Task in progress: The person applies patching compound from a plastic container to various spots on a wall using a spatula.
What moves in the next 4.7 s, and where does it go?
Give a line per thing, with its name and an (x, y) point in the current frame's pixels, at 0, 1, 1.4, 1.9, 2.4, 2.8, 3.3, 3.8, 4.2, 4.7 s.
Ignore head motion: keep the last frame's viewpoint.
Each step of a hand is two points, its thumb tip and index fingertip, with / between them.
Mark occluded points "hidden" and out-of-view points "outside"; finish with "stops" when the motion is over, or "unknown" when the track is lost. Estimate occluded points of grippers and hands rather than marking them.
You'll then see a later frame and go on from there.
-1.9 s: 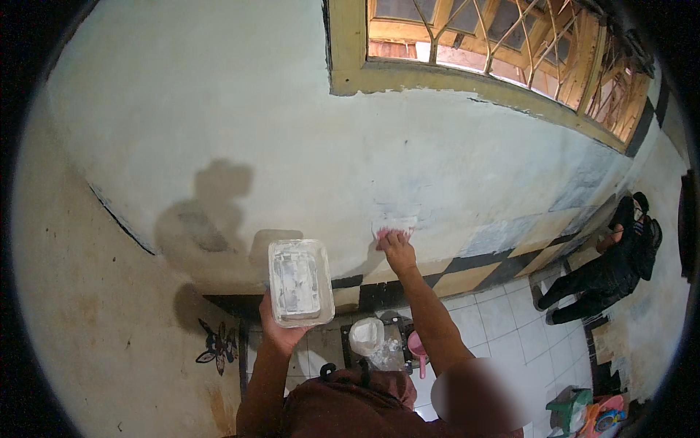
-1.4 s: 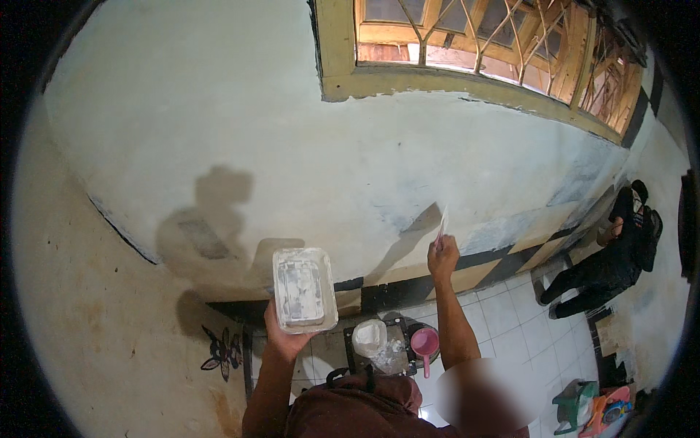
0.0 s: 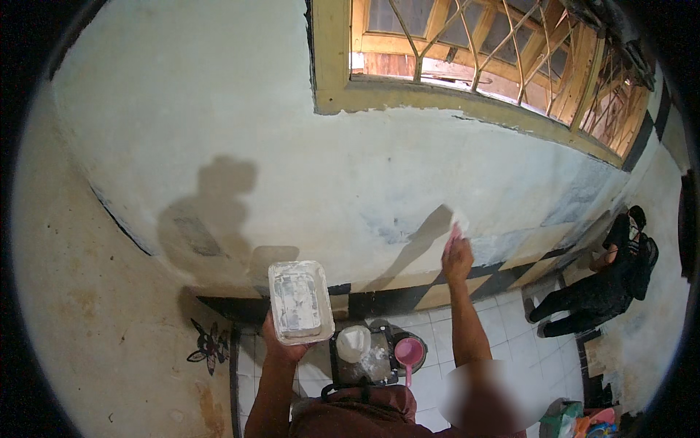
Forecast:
white rectangular plastic container: (300, 302) (289, 305) (283, 301) (307, 303) (345, 307) (343, 307) (339, 305) (332, 309) (317, 314) (313, 318)
red plastic spatula: (458, 227) (458, 231) (343, 250) (440, 217) (445, 228) (475, 179) (446, 201) (507, 193) (347, 228) (490, 208)
left hand: (284, 309)/(300, 292) (266, 310)/(285, 295) (262, 306)/(281, 292) (282, 302)/(305, 290) (326, 312)/(341, 294) (316, 307)/(337, 292) (313, 307)/(335, 292) (305, 314)/(327, 296) (290, 320)/(314, 302) (284, 326)/(308, 309)
right hand: (451, 242)/(454, 242) (444, 244)/(445, 247) (336, 268)/(336, 252) (430, 237)/(431, 236) (449, 243)/(451, 242) (458, 194)/(460, 192) (437, 231)/(436, 227) (498, 207)/(499, 209) (351, 252)/(348, 241) (474, 222)/(477, 220)

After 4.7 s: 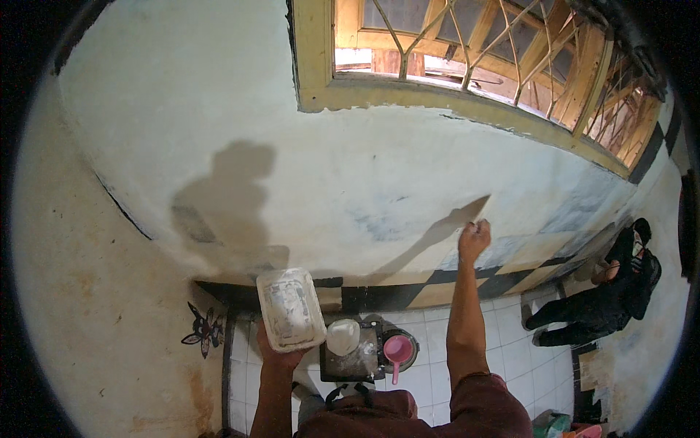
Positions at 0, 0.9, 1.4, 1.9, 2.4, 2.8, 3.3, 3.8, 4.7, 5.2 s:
white rectangular plastic container: (291, 310) (304, 306) (318, 310) (288, 315) (297, 310) (285, 317) (304, 310) (318, 306) (317, 315) (330, 315)
red plastic spatula: (481, 211) (442, 207) (487, 219) (358, 202) (439, 230) (371, 222) (428, 241) (435, 242) (479, 227) (411, 260)
left hand: (262, 316)/(286, 301) (274, 310)/(303, 295) (311, 323)/(313, 297) (267, 322)/(287, 303) (283, 322)/(296, 300) (266, 327)/(282, 307) (276, 316)/(301, 300) (295, 313)/(317, 295) (288, 320)/(312, 305) (315, 324)/(322, 306)
right hand: (464, 224)/(467, 223) (432, 228)/(433, 229) (477, 236)/(479, 239) (351, 217)/(353, 208) (426, 242)/(429, 247) (361, 240)/(358, 233) (418, 260)/(419, 258) (440, 254)/(439, 254) (461, 240)/(462, 237) (407, 278)/(408, 270)

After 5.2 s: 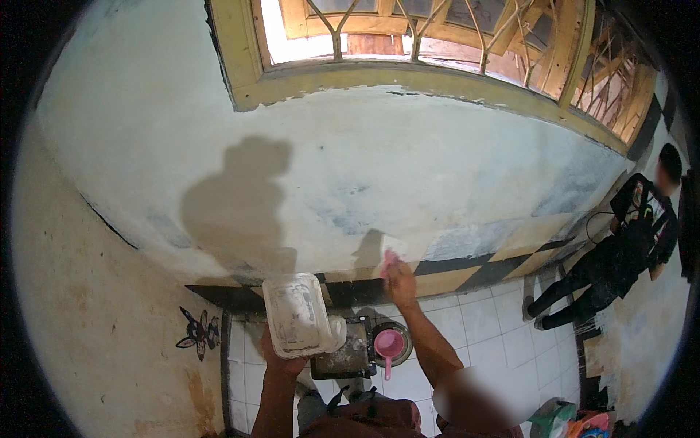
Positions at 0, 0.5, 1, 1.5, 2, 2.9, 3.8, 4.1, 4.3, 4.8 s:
white rectangular plastic container: (296, 315) (293, 317) (311, 315) (320, 305) (351, 292) (350, 298) (352, 301) (334, 311) (324, 314) (300, 316)
red plastic spatula: (390, 253) (404, 264) (400, 217) (434, 265) (400, 299) (365, 303) (363, 298) (420, 229) (431, 185) (406, 181)
left hand: (279, 325)/(290, 306) (266, 322)/(289, 308) (291, 323)/(307, 305) (326, 337)/(318, 299) (320, 290)/(343, 281) (314, 287)/(338, 282) (318, 287)/(342, 286) (335, 340)/(329, 301) (316, 333)/(320, 300) (278, 312)/(298, 302)
right hand: (387, 273)/(387, 264) (408, 270)/(407, 263) (390, 231)/(395, 222) (443, 271)/(446, 266) (409, 301)/(408, 299) (372, 302)/(371, 296) (369, 294)/(365, 289) (421, 240)/(425, 235) (422, 206)/(428, 204) (407, 202)/(407, 200)

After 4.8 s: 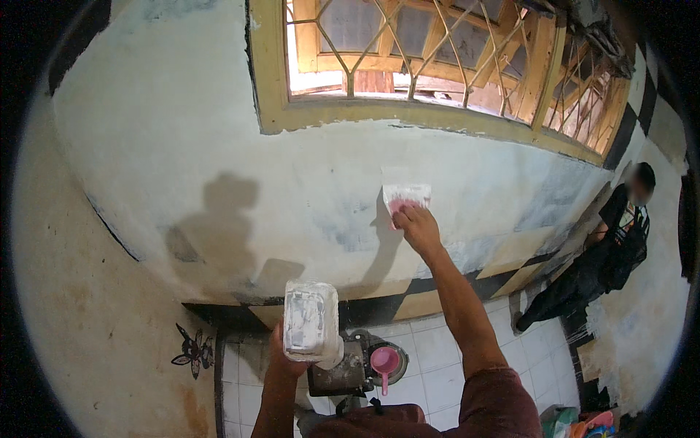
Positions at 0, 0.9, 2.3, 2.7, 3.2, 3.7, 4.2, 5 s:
red plastic spatula: (406, 201) (415, 177) (458, 188) (367, 166) (387, 216) (402, 168) (413, 251) (474, 216)
left hand: (291, 317)/(310, 309) (287, 318)/(303, 304) (301, 325)/(304, 305) (291, 323)/(303, 307) (284, 317)/(303, 307) (278, 317)/(299, 306) (293, 330)/(301, 309) (290, 304)/(314, 295)
right hand: (407, 219)/(407, 217) (407, 202)/(403, 201) (456, 205)/(457, 204) (371, 185)/(369, 175) (393, 231)/(384, 224) (396, 185)/(395, 176) (403, 270)/(405, 268) (465, 234)/(467, 233)

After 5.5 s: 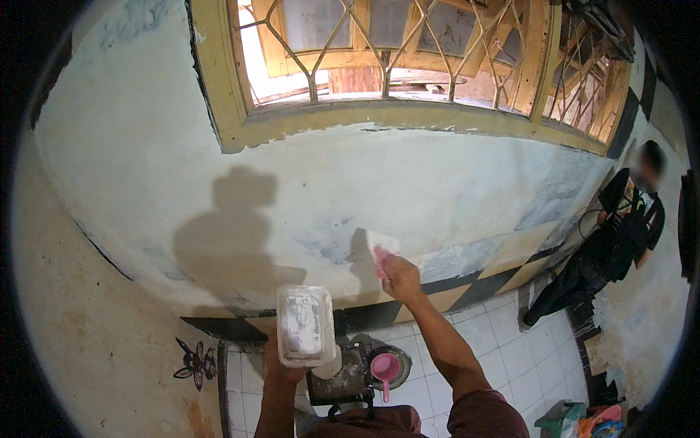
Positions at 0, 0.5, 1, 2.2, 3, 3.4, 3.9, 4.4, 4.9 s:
red plastic spatula: (382, 251) (416, 253) (464, 200) (488, 183) (431, 232) (485, 222) (344, 271) (491, 191) (361, 273)
left hand: (277, 323)/(302, 310) (283, 323)/(303, 312) (290, 324)/(314, 313) (282, 324)/(304, 312) (273, 327)/(295, 316) (287, 325)/(310, 315) (285, 330)/(309, 319) (281, 337)/(302, 325) (285, 333)/(307, 320)
right hand: (387, 269)/(386, 261) (420, 266)/(417, 263) (453, 215)/(455, 211) (472, 200)/(473, 195) (426, 249)/(424, 246) (479, 240)/(480, 242) (357, 283)/(351, 269) (478, 209)/(480, 216) (367, 295)/(361, 283)

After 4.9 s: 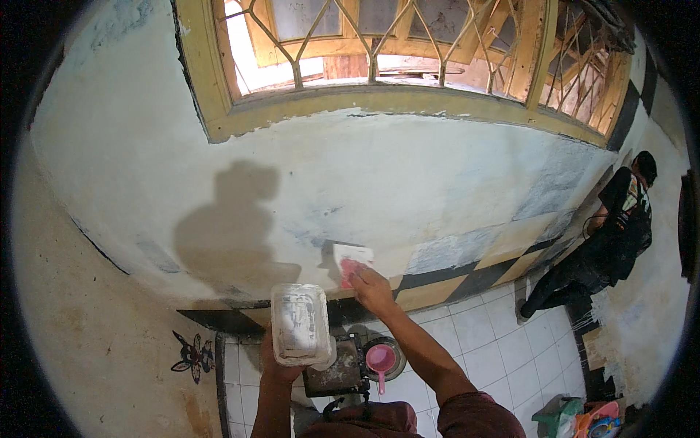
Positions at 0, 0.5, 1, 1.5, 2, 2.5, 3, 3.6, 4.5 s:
red plastic spatula: (351, 263) (412, 232) (459, 224) (357, 260) (439, 219) (399, 252) (377, 281) (359, 243) (354, 330)
left hand: (273, 324)/(296, 311) (269, 324)/(291, 312) (283, 322)/(305, 312) (278, 326)/(299, 316) (268, 336)/(288, 326) (270, 333)/(289, 322) (288, 331)/(295, 314) (278, 332)/(295, 321) (263, 325)/(285, 317)
right hand: (357, 285)/(352, 273) (408, 249)/(406, 246) (454, 239)/(457, 234) (367, 276)/(364, 264) (424, 234)/(428, 231) (391, 273)/(393, 260) (380, 291)/(380, 285) (363, 258)/(363, 249) (369, 332)/(371, 323)

